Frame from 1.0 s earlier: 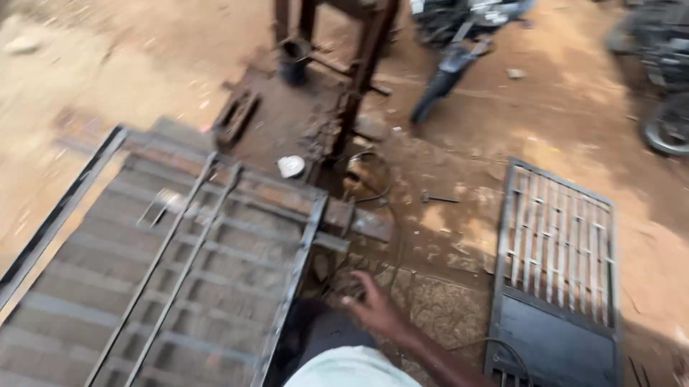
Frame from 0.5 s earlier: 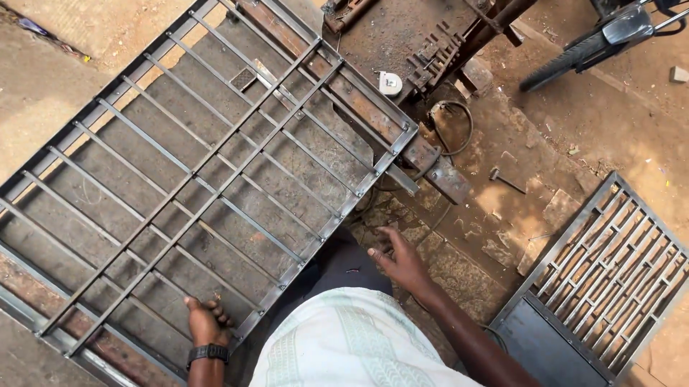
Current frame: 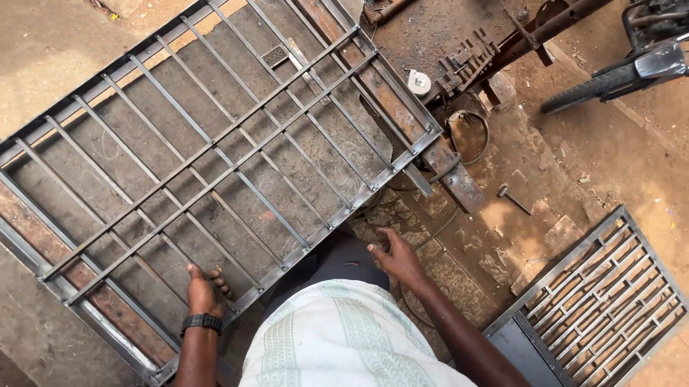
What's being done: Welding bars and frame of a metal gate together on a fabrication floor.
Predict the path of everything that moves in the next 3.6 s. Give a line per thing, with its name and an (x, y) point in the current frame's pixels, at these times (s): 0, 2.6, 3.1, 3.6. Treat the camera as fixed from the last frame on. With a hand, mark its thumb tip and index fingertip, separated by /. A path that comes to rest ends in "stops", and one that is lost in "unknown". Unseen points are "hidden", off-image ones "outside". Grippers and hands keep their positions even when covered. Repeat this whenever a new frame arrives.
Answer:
metal gate frame with bars: (210, 177) (225, 164) (244, 147) (255, 158)
left hand: (188, 266)/(215, 276) (194, 246)/(221, 250) (218, 224)/(234, 230) (223, 220)/(231, 222)

